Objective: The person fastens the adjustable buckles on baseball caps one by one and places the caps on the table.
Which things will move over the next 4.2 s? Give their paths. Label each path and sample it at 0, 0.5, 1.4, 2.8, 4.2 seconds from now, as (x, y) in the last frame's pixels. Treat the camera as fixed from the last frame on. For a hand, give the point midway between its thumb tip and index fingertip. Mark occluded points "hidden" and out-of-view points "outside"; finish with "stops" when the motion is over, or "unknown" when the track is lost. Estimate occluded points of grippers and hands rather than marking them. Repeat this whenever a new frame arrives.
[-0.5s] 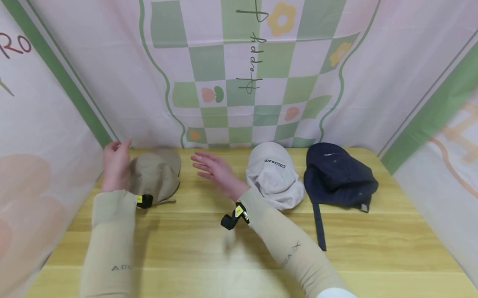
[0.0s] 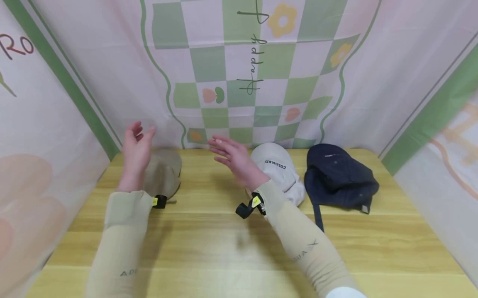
white baseball cap with lettering: (278, 172) (278, 172) (278, 172) (278, 172) (260, 180)
left hand: (155, 123) (173, 120) (209, 140) (244, 172) (245, 173)
right hand: (225, 139) (248, 129) (277, 133) (308, 166) (290, 165)

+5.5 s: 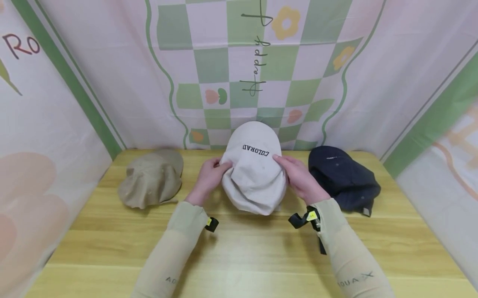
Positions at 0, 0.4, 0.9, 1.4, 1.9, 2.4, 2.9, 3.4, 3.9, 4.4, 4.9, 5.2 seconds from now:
white baseball cap with lettering: (253, 169) (250, 168) (242, 170) (240, 172) (243, 169) (248, 164) (249, 163) (250, 154) (251, 149) (246, 145) (246, 142) (247, 140)
left hand: (241, 161) (236, 158) (226, 155) (222, 155) (226, 151) (225, 150) (229, 163) (233, 156) (228, 154) (228, 149) (232, 147) (237, 154)
right hand: (282, 158) (281, 155) (275, 163) (269, 179) (268, 171) (271, 164) (273, 162) (279, 163) (285, 157) (290, 154) (283, 158) (280, 160)

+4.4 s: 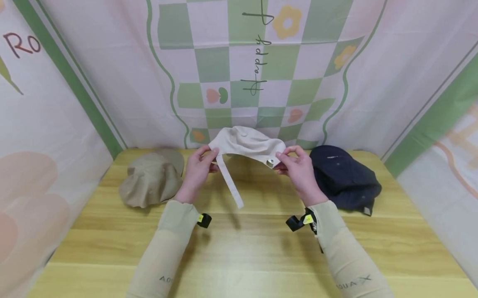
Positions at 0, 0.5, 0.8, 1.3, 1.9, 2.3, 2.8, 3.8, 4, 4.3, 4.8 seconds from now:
left hand: (228, 148) (232, 146) (238, 153) (237, 151) (243, 154) (248, 155) (247, 160) (246, 161) (247, 162) (249, 161) (253, 162)
right hand: (291, 153) (284, 157) (281, 159) (278, 160) (279, 159) (279, 155) (277, 157) (267, 158) (267, 158) stops

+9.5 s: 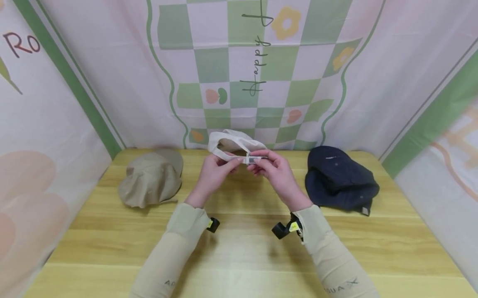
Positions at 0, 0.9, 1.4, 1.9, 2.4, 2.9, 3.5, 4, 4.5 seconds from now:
left hand: (250, 159) (247, 154) (233, 143) (227, 143) (228, 145) (230, 148) stops
right hand: (263, 157) (264, 160) (267, 159) (273, 158) (274, 158) (267, 162) (266, 162) (272, 159) (277, 156)

